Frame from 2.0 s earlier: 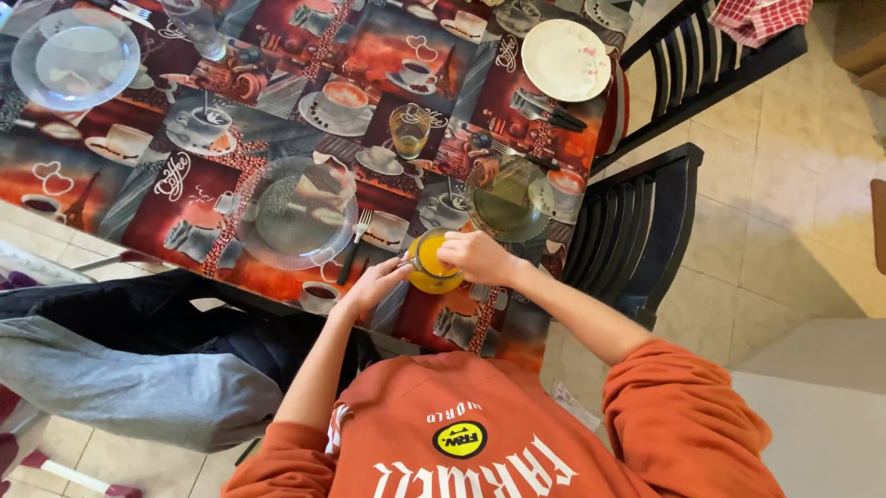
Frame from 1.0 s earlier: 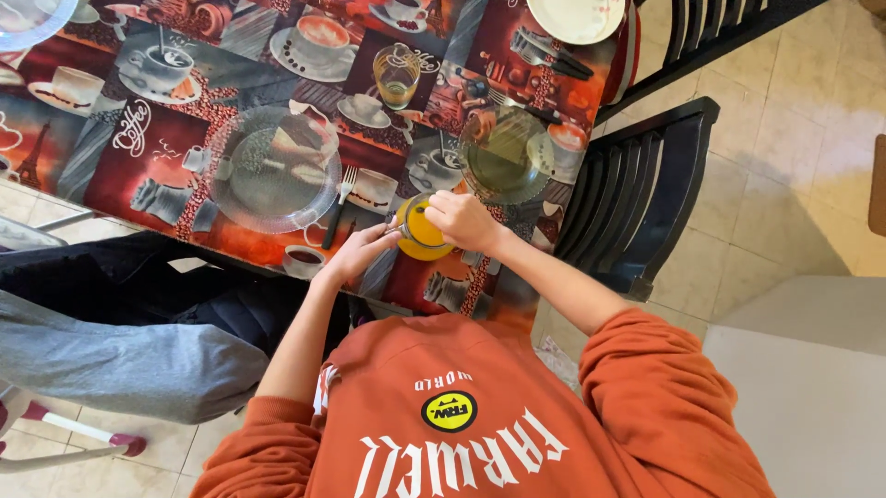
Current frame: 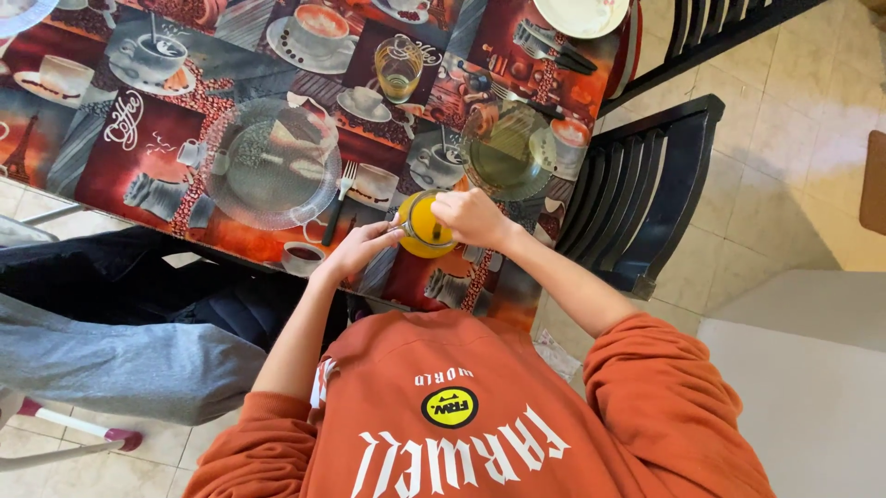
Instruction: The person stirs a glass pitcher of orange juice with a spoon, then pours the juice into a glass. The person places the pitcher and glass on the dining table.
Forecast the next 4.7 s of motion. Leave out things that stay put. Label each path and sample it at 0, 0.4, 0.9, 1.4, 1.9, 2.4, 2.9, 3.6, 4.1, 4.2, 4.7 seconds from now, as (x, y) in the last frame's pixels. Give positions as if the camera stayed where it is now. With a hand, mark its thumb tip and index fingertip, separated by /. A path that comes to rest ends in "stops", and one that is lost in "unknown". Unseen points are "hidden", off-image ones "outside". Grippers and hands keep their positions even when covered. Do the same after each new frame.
glass pitcher of orange juice: (425, 225) (425, 224) (431, 222) (441, 208) stops
black-handled table knife: (438, 230) (447, 219) (463, 201) (480, 226) (493, 237) (519, 247) (487, 286) (496, 308) (501, 310) stops
left hand: (402, 235)/(399, 247) (402, 235)/(398, 247) (402, 236)/(395, 240) (395, 234)/(387, 231) (348, 286)/(322, 292) (390, 299)/(398, 304) (466, 303)/(464, 300) (481, 287)/(488, 297) (476, 285)/(486, 293) (475, 287)/(486, 295) (461, 274)/(470, 283)
right hand: (441, 215)/(446, 217) (454, 213)/(446, 215) (519, 198)/(510, 212) (542, 217)/(534, 236) (544, 220)/(553, 253) (590, 251)/(598, 263) (526, 311)/(519, 308) (513, 329)/(522, 334) (526, 331)/(533, 340) (527, 331)/(533, 340) (546, 343)/(551, 350)

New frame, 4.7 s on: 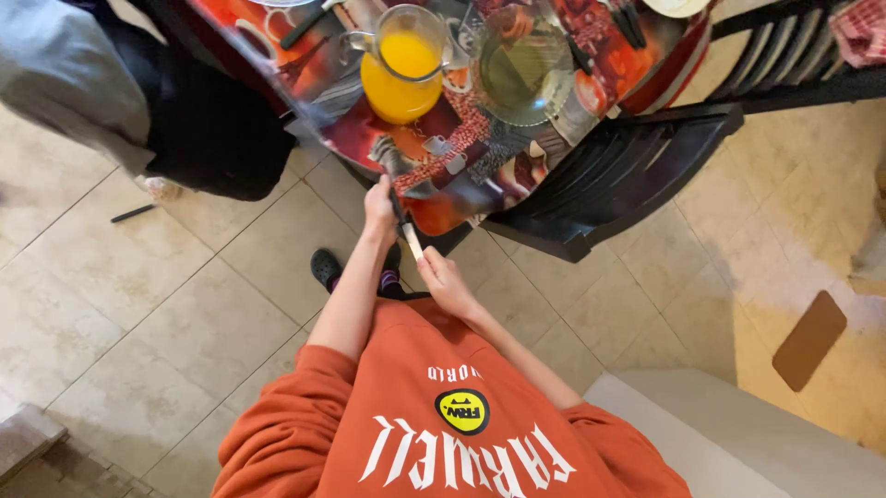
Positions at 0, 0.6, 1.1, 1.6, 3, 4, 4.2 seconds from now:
black-handled table knife: (404, 221) (409, 231) (421, 247) (446, 253) (284, 85) outside outside
left hand: (385, 172)/(390, 187) (390, 180)/(399, 187) (395, 183)/(402, 187) (393, 221)/(386, 222) (281, 122)/(280, 101) outside outside
right hand: (422, 262)/(424, 273) (425, 279)/(430, 285) (448, 282)/(451, 288) (466, 291)/(464, 301) (298, 51)/(300, 62) (282, 67)/(317, 45) (298, 84)/(294, 79)

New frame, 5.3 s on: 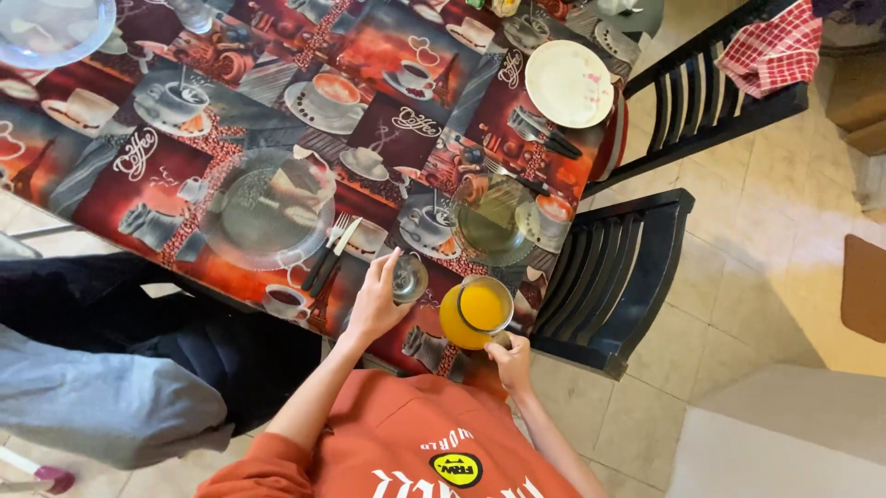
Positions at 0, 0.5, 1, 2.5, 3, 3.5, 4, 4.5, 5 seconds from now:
glass pitcher of orange juice: (476, 311) (484, 321) (493, 326) (475, 321) (471, 318) stops
left hand: (412, 304)/(399, 248) (411, 308)/(387, 247) (425, 298)/(404, 245) (420, 314)/(411, 260) stops
right hand: (484, 347)/(488, 355) (489, 354)/(493, 366) (505, 356)/(506, 355) (493, 325)/(499, 340) (480, 319)/(484, 332) stops

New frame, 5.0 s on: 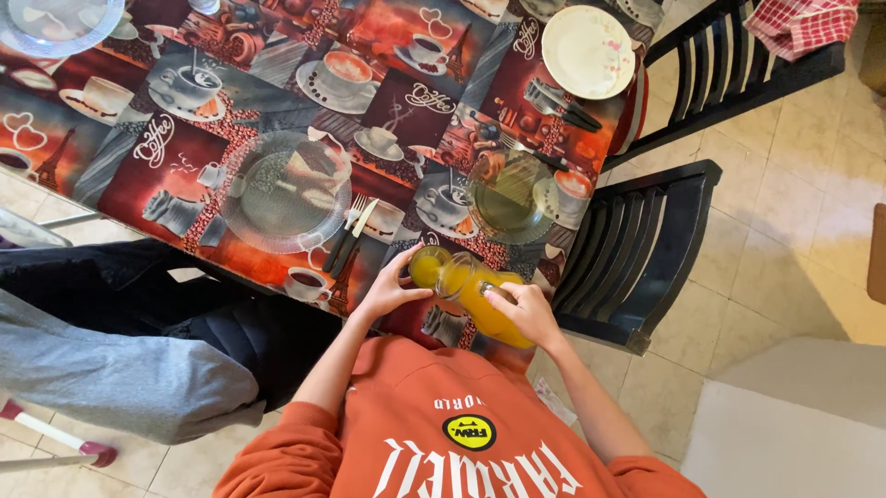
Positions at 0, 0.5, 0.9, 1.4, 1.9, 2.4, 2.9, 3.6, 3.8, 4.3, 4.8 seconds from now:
glass pitcher of orange juice: (486, 295) (485, 296) (486, 295) (484, 296) (485, 295) (481, 289) (494, 275) (511, 282) (501, 292) (480, 276) (437, 354)
small yellowish drinking glass: (429, 267) (429, 268) (430, 268) (430, 268) (431, 267) (430, 266) (434, 258) (426, 97) (428, 104) (428, 87) (428, 87)
left hand: (431, 296)/(422, 245) (431, 297)/(422, 245) (431, 297)/(423, 245) (432, 298)/(424, 247) (433, 298)/(423, 246) (433, 296)/(423, 245) (441, 291)/(425, 239) (435, 138)/(408, 98) (437, 143)/(411, 104) (438, 193)/(422, 159) (396, 324)/(405, 319)
right hand: (491, 297)/(498, 310) (491, 296)/(499, 310) (492, 296)/(502, 311) (493, 297)/(501, 311) (494, 297)/(501, 310) (497, 299)/(509, 314) (529, 302)/(526, 323) (542, 319)/(535, 329) (532, 327)/(521, 331) (516, 314)/(512, 297) (487, 370)/(493, 370)

